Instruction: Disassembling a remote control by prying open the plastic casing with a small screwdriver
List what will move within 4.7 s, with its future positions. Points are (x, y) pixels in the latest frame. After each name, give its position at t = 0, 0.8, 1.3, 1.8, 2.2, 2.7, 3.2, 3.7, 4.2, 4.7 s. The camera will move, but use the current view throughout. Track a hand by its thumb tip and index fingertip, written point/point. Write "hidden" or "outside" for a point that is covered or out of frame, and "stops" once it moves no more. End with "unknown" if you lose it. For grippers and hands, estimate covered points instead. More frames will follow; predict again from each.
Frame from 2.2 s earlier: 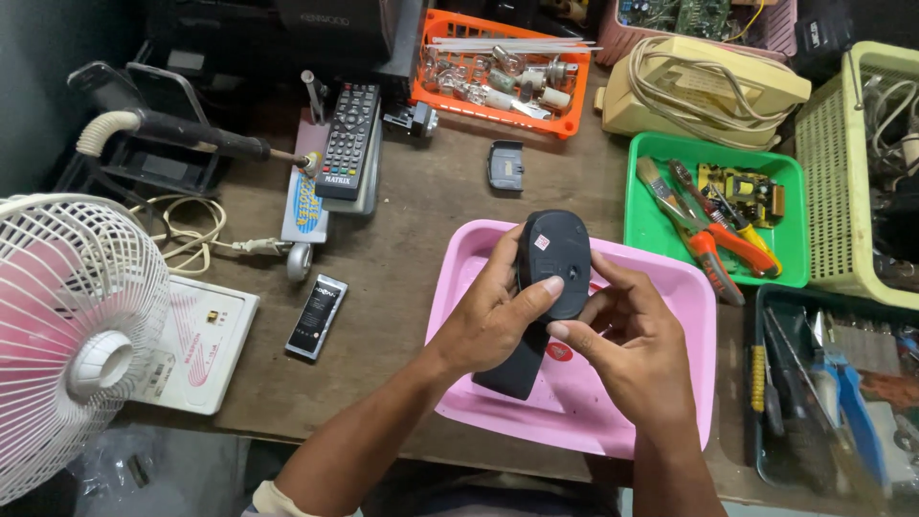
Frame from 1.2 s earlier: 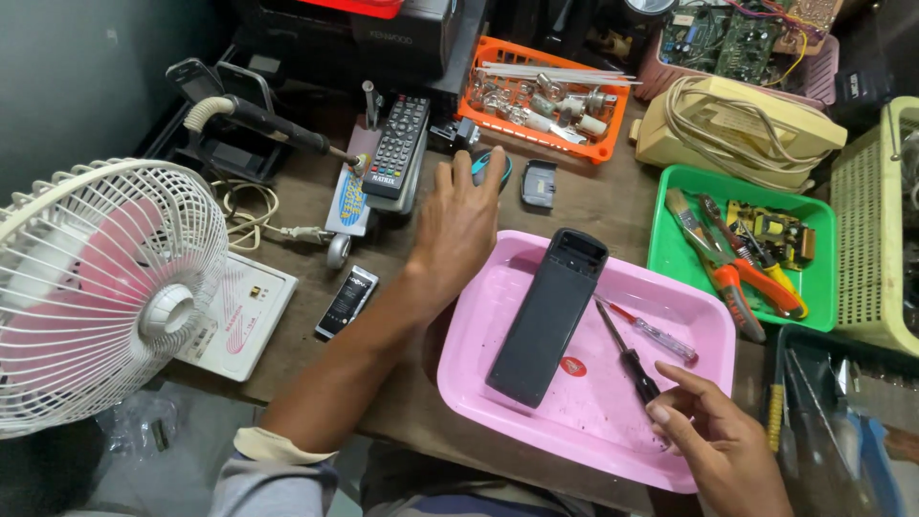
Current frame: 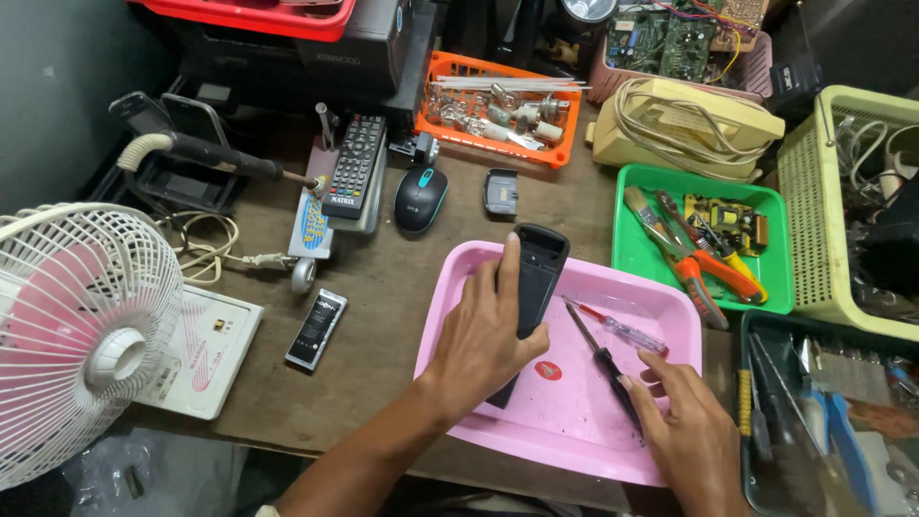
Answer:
long black remote control: (526, 309) (513, 291) (504, 284) (499, 280) (499, 278) (507, 293) (510, 295) (495, 305) (503, 301) (508, 298)
black-handled screwdriver: (606, 362) (597, 358) (706, 256) (714, 228) (714, 238) (713, 231) (712, 241) (711, 253) stops
paintbrush with red-tipped wooden handle: (655, 230) (655, 230) (655, 230) (655, 230) (655, 230) (655, 230) (655, 230) (646, 216) (626, 240) (637, 248)
left hand: (544, 328)/(511, 236) (522, 294)/(523, 250) (507, 272)/(523, 269) (504, 269)/(527, 273) (509, 271)/(529, 271) (514, 277)/(533, 277) (512, 279)/(527, 271) (520, 283)/(536, 276) (517, 280)/(535, 274) (521, 285)/(538, 284)
right hand: (628, 383)/(640, 354) (607, 382)/(612, 356) (703, 278)/(709, 253) (710, 232)/(716, 217) (713, 239)/(728, 216) (700, 253)/(715, 239) (710, 248)/(710, 240) (666, 241)/(672, 256) (649, 220)/(659, 234) (668, 269)/(709, 292)

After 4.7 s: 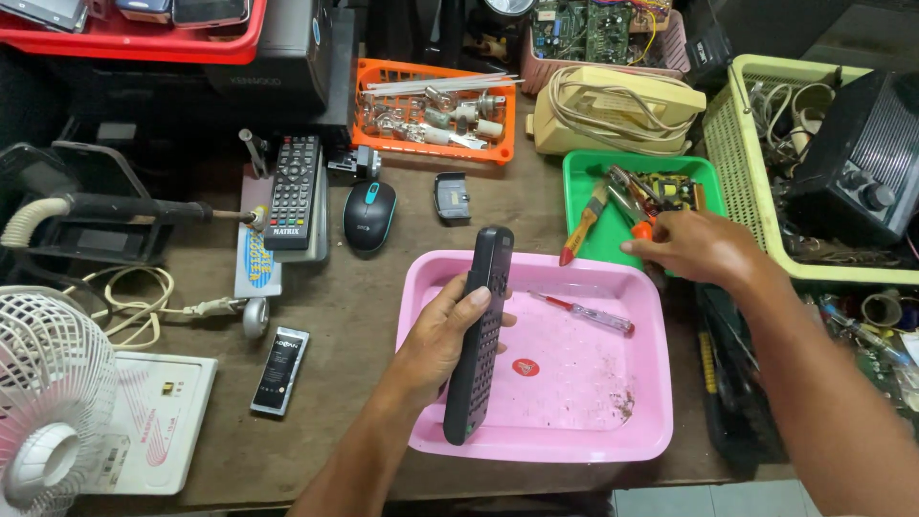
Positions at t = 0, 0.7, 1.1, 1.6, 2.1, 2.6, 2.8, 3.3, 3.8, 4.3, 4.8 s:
long black remote control: (478, 335) (483, 337) (477, 332) (478, 333) (500, 342) (513, 349) (514, 350) (501, 355) (498, 342) (507, 341) (502, 330)
small red screwdriver with clear handle: (586, 313) (586, 313) (586, 313) (575, 311) (602, 339) (549, 350) (547, 350) (551, 347) (551, 358) (546, 364) (567, 348)
orange and grey pliers: (643, 228) (626, 213) (615, 217) stops
left hand: (486, 292)/(502, 286) (489, 293)/(504, 283) (482, 288)/(500, 280) (479, 285)/(503, 287) (511, 317)/(501, 269) (529, 340)/(505, 279) (529, 338)/(509, 280) (524, 327)/(503, 284) (514, 319)/(489, 276) (516, 322)/(496, 272) (519, 330)/(487, 266)
right hand: (622, 248)/(661, 263) (624, 225)/(643, 220) (638, 245)/(634, 225) (586, 337)/(593, 315) (594, 354)/(604, 340) (527, 382)/(542, 359) (525, 380)/(542, 362) (561, 352)/(548, 340) (541, 376)/(543, 350) (523, 389)/(534, 359) (565, 352)/(561, 355)

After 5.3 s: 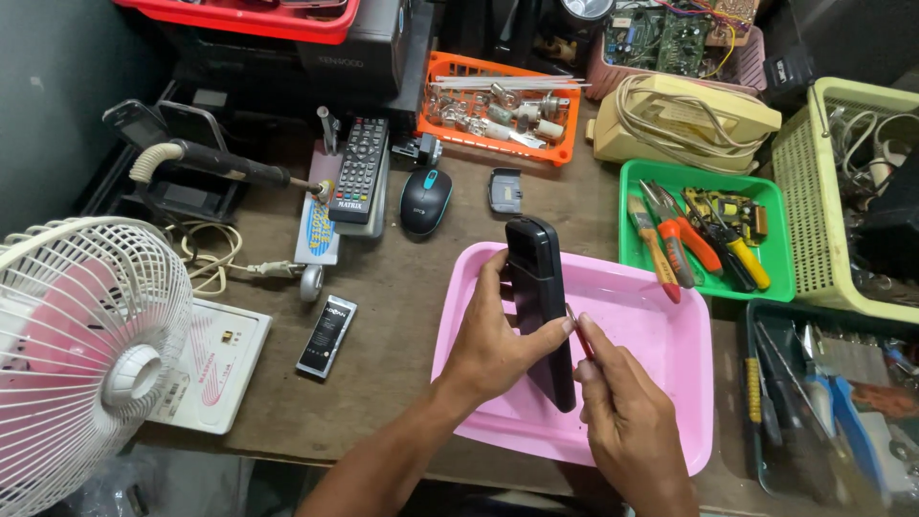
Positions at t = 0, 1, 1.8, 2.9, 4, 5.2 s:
long black remote control: (541, 313) (545, 309) (544, 308) (542, 307) (546, 303) (613, 319)
small red screwdriver with clear handle: (590, 355) (594, 362) (591, 353) (588, 351) (599, 362) (716, 345)
left hand: (570, 322)/(526, 254) (577, 331)/(516, 252) (578, 331)/(515, 252) (576, 329)/(510, 250) (567, 317)/(526, 256) (535, 289)/(527, 274)
right hand: (586, 372)/(583, 319) (588, 375)/(585, 316) (585, 371)/(579, 308) (581, 364)/(577, 301) (573, 396)/(582, 363) (715, 356)/(703, 336)

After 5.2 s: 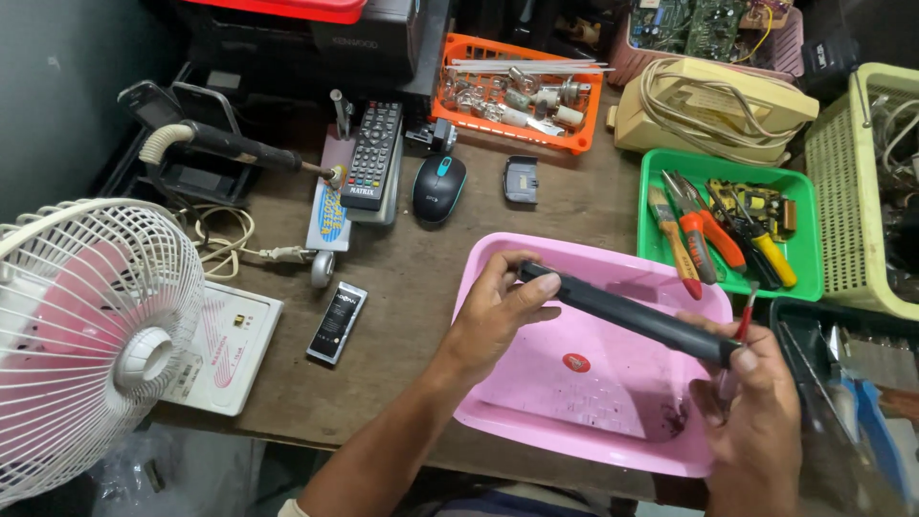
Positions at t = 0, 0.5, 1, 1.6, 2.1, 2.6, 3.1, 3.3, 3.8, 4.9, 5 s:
long black remote control: (629, 314) (649, 343) (541, 269) (520, 257) (521, 257) (525, 258) (526, 258) (526, 258) (531, 257) (539, 258) (541, 257)
small red screwdriver with clear handle: (737, 345) (762, 288) (665, 312) (588, 375) stops
left hand: (549, 281)/(540, 265) (602, 371)/(607, 351) (568, 299)/(555, 278) (556, 283)/(523, 253) (559, 286)/(526, 255) (567, 290)/(534, 258) (568, 290)/(530, 249) (570, 294)/(533, 252) (575, 300)/(534, 257) (577, 308)/(534, 255) (578, 307)/(537, 260)
right hand: (736, 356)/(723, 334) (752, 299)/(757, 283) (665, 328)/(648, 304) (589, 399)/(586, 343) (585, 396)/(579, 345) (591, 393)/(581, 345) (593, 395)/(585, 344) (591, 394)/(582, 343) stops

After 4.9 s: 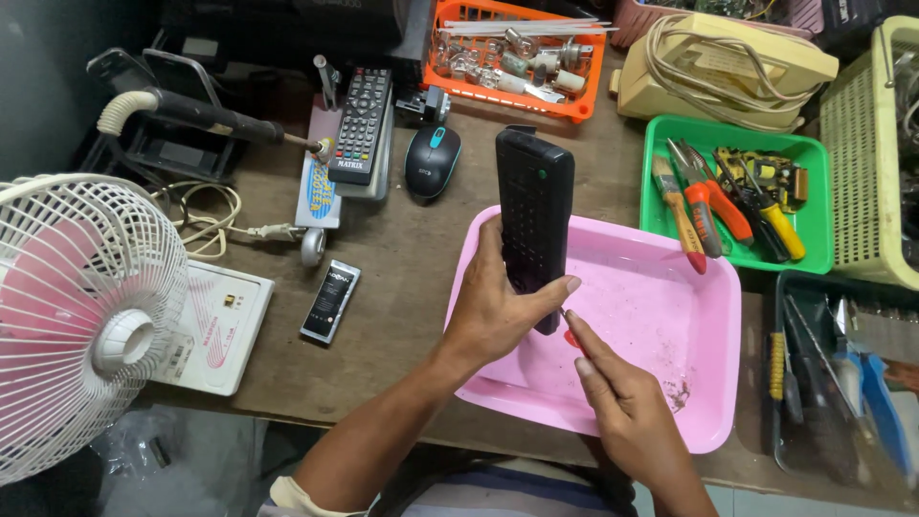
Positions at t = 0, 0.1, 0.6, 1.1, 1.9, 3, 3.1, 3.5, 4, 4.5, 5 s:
long black remote control: (534, 231) (536, 230) (532, 234) (546, 250) (572, 251) (558, 258) (557, 260) (557, 264) (561, 263) (547, 284) (542, 294)
small red screwdriver with clear handle: (583, 346) (585, 348) (588, 353) (601, 324) (635, 308) (601, 322) (601, 322) (599, 325) (601, 329) (620, 314) (587, 305)
left hand: (573, 283)/(529, 229) (575, 282)/(532, 234) (574, 278)/(535, 232) (563, 278)/(556, 243) (551, 267)/(575, 240) (578, 293)/(564, 250) (577, 296)/(566, 254) (577, 302)/(567, 251) (578, 292)/(565, 240) (563, 277)/(502, 183) (567, 282)/(514, 195)
right hand: (579, 367)/(573, 318) (582, 368)/(574, 318) (583, 372)/(576, 319) (599, 337)/(592, 315) (612, 326)/(635, 307) (596, 339)/(596, 315) (597, 341)/(597, 315) (593, 345)/(597, 318) (592, 349)/(601, 318) (622, 329)/(622, 303) (594, 333)/(582, 282)

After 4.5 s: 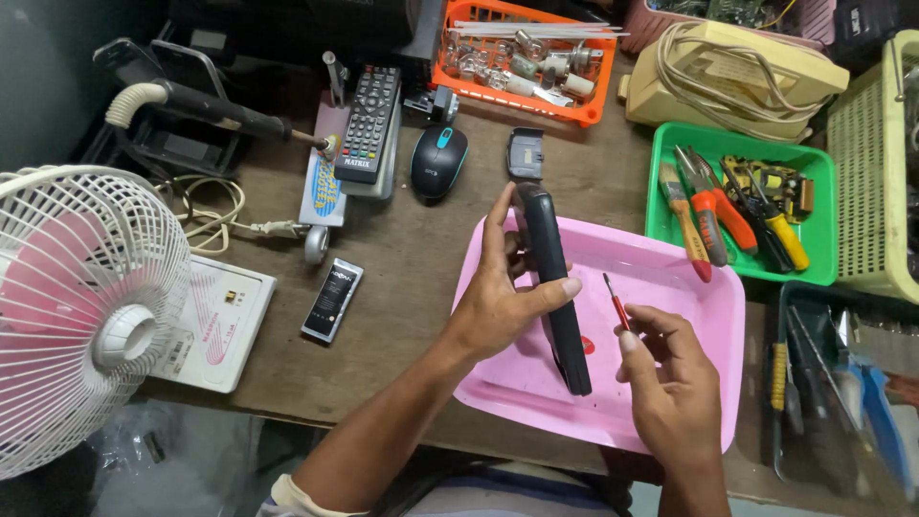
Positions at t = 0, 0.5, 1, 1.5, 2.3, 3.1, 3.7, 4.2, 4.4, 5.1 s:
long black remote control: (554, 290) (549, 300) (548, 301) (548, 299) (533, 304) (534, 304) (532, 294) (527, 291) (523, 292) (530, 270)
small red screwdriver with clear handle: (626, 322) (596, 312) (598, 313) (603, 311) (581, 323) (575, 355) (571, 383) (606, 379) (596, 392) (549, 438)
left hand: (572, 284)/(511, 186) (575, 288)/(523, 199) (579, 294)/(522, 200) (593, 299)/(538, 223) (557, 259)/(526, 222) (555, 254)/(522, 222) (551, 246)/(516, 213) (529, 227)/(507, 207) (519, 219)/(505, 213) (516, 181)/(523, 189)
right hand: (628, 337)/(629, 310) (602, 341)/(592, 289) (605, 342)/(592, 289) (615, 346)/(601, 283) (578, 345)/(573, 279) (575, 374)/(568, 311) (574, 410)/(568, 351) (577, 393)/(591, 344) (543, 425)/(578, 367) (537, 447)/(537, 430)

